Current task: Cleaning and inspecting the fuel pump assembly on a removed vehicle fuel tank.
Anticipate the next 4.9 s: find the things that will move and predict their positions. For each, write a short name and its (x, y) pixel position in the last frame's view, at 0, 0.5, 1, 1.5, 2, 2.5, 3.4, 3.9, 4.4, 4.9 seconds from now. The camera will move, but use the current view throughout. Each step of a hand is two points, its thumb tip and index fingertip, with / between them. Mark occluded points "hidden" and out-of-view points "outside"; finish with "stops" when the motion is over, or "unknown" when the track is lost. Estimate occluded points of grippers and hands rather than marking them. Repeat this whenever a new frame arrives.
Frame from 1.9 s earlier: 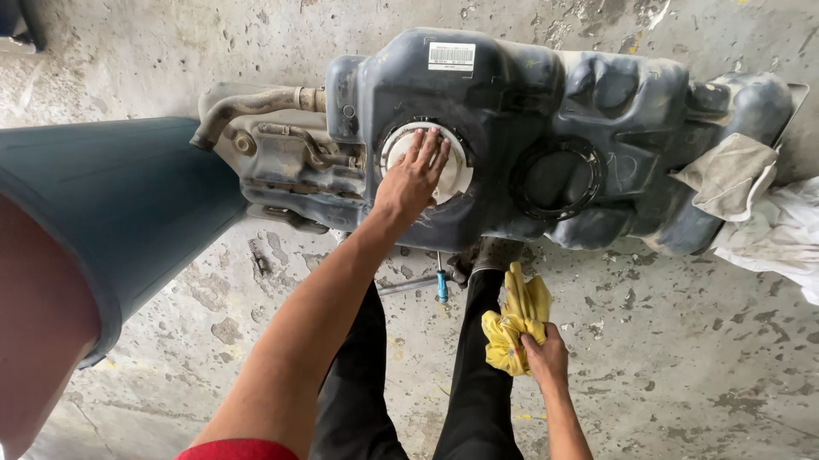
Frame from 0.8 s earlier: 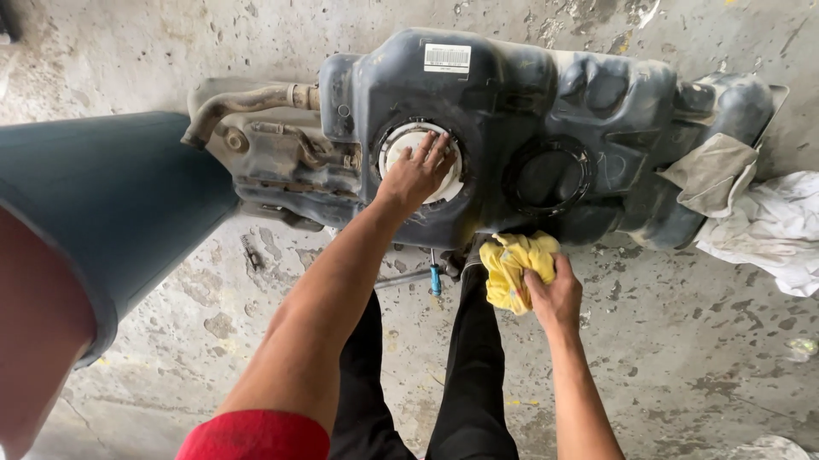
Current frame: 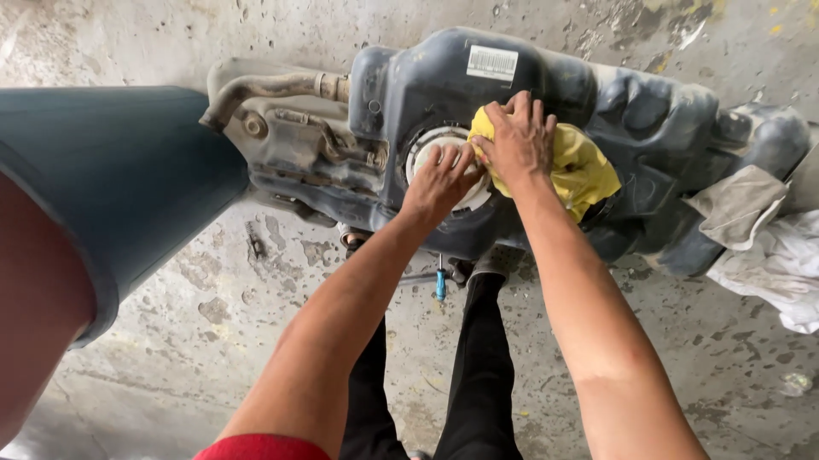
yellow cloth rag: (566, 164) (562, 161) (552, 161) (547, 154) (553, 156) (554, 167) (557, 177) (568, 181) (549, 218) (538, 217)
left hand: (458, 185)/(483, 165) (470, 190)/(414, 186) (453, 182)/(406, 208) (456, 184)/(414, 204) (456, 186)/(421, 201) (458, 185)/(426, 199) (462, 185)/(434, 201) (463, 184)/(433, 200) (464, 184)/(436, 199) (460, 181)/(430, 195)
right hand: (476, 139)/(491, 116) (467, 135)/(492, 105) (466, 142)/(491, 112) (456, 143)/(476, 115) (467, 145)/(485, 118) (477, 157)/(492, 133) (496, 190)/(490, 156) (525, 197)/(525, 167) (501, 264)/(502, 245) (493, 259)/(486, 233)

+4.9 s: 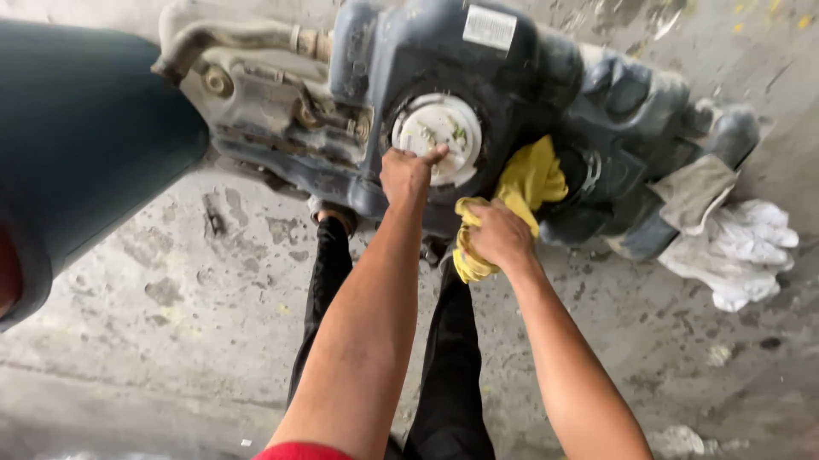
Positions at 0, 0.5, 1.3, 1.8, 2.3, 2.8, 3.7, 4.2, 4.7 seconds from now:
yellow cloth rag: (521, 192) (519, 174) (503, 177) (497, 192) (482, 170) (483, 161) (451, 112) (531, 75) (511, 127)
left hand: (447, 149)/(413, 162) (448, 153)/(417, 167) (446, 153)/(411, 164) (445, 150)/(410, 161) (439, 149)/(406, 161) (425, 143)/(395, 152) (418, 127)/(391, 139) (416, 129)/(392, 143) (416, 130)/(390, 146)
right hand: (474, 232)/(467, 206) (481, 201)/(472, 151) (474, 205)/(467, 159) (491, 156)/(469, 130) (492, 137)/(467, 103) (469, 118)/(431, 111) (427, 76)/(416, 52) (583, 4)/outside (508, 135)/(520, 134)

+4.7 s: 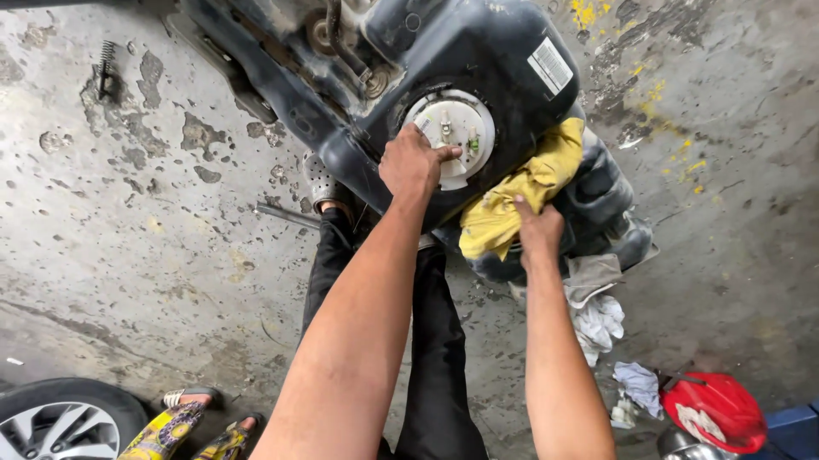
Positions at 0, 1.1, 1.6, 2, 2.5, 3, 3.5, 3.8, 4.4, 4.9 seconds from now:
yellow cloth rag: (522, 189) (546, 42) (495, 47) (491, 47) (515, 64) (521, 57) (734, 199) (585, 138) (588, 138) (566, 161)
left hand: (462, 153)/(423, 149) (462, 149)/(422, 142) (453, 136)/(417, 133) (454, 139)/(414, 137) (455, 141)/(414, 133) (456, 139)/(417, 134) (458, 139)/(418, 134) (453, 140)/(414, 137) (465, 150)/(424, 127) (442, 180)/(399, 133)
right hand: (519, 196)/(523, 198) (507, 131)/(508, 111) (475, 107)/(473, 105) (471, 104)/(479, 100) (510, 129)/(515, 131) (526, 149)/(518, 142) (703, 222)/(688, 188) (544, 172)/(543, 156) (516, 176)/(514, 158) (498, 200)/(512, 175)

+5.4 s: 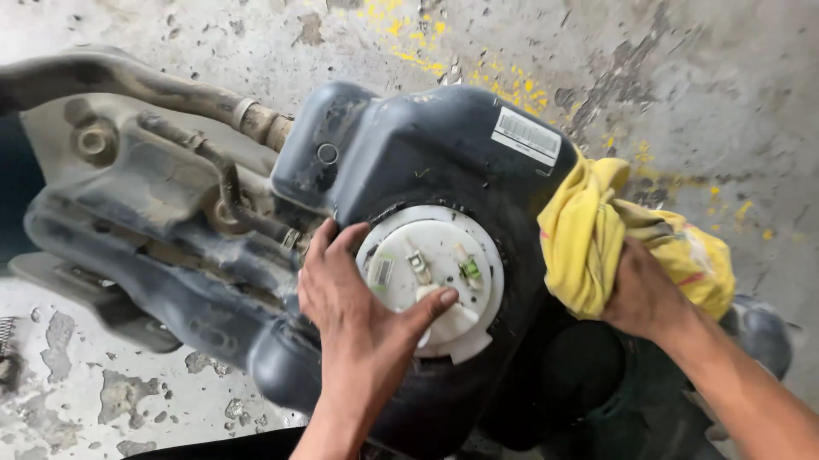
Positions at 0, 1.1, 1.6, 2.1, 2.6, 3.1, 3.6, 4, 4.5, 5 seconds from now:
yellow cloth rag: (614, 236) (595, 223) (587, 215) (632, 222) (598, 212) (602, 228) (593, 221) (584, 217) (554, 204) (536, 206)
left hand: (451, 295)/(355, 224) (437, 297)/(452, 244) (440, 299)/(459, 255) (448, 325)/(473, 283) (452, 321)/(473, 287) (446, 321)/(467, 285) (441, 318)/(465, 285) (440, 313)/(463, 283) (432, 311)/(452, 284) (475, 326)/(447, 285)
right hand: (565, 276)/(546, 236) (541, 257)/(544, 201) (527, 283)/(509, 248) (532, 172)/(536, 179) (470, 244)/(467, 233) (533, 217)/(516, 232) (543, 239)/(515, 240) (547, 262)/(511, 253) (497, 244)/(509, 233) (535, 227)/(523, 221)

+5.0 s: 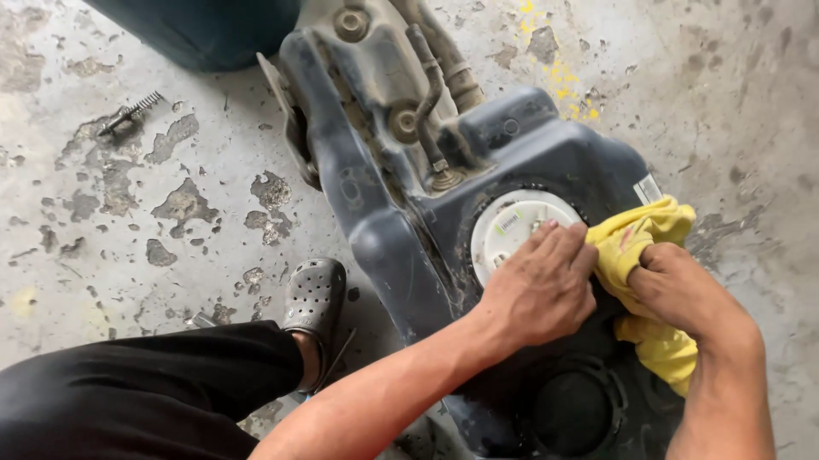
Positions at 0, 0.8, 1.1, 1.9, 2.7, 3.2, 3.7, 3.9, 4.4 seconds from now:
yellow cloth rag: (644, 256) (555, 144) (555, 135) (561, 135) (669, 151) (612, 146) (685, 157) (689, 161) (700, 171)
left hand: (588, 287)/(588, 245) (573, 286)/(598, 249) (578, 282)/(596, 242) (584, 276)/(593, 248) (601, 282)/(599, 249) (604, 283)/(602, 240) (605, 271)/(601, 235) (604, 269)/(601, 233) (596, 271)/(597, 243)
right hand: (636, 270)/(622, 265) (511, 219)/(518, 190) (524, 201)/(526, 179) (563, 185)/(568, 147) (666, 151)/(653, 153) (593, 180)/(600, 164) (707, 153)/(688, 156) (705, 155)/(688, 168) (737, 172)/(710, 186)

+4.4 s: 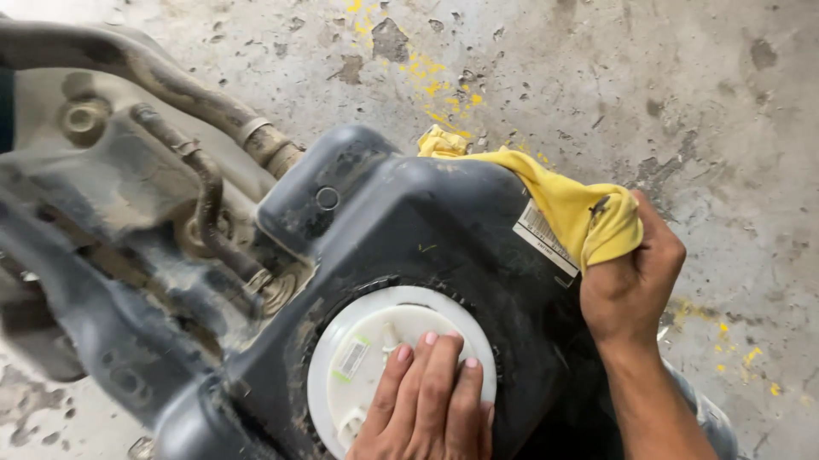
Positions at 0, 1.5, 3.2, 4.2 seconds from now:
yellow cloth rag: (576, 211) (535, 285) outside (593, 328)
left hand: (481, 396)/(469, 358) outside/(459, 446) outside/(603, 442) unknown
right hand: (619, 207)/(596, 226) (438, 349)/(445, 329) outside (536, 409)/(539, 404)

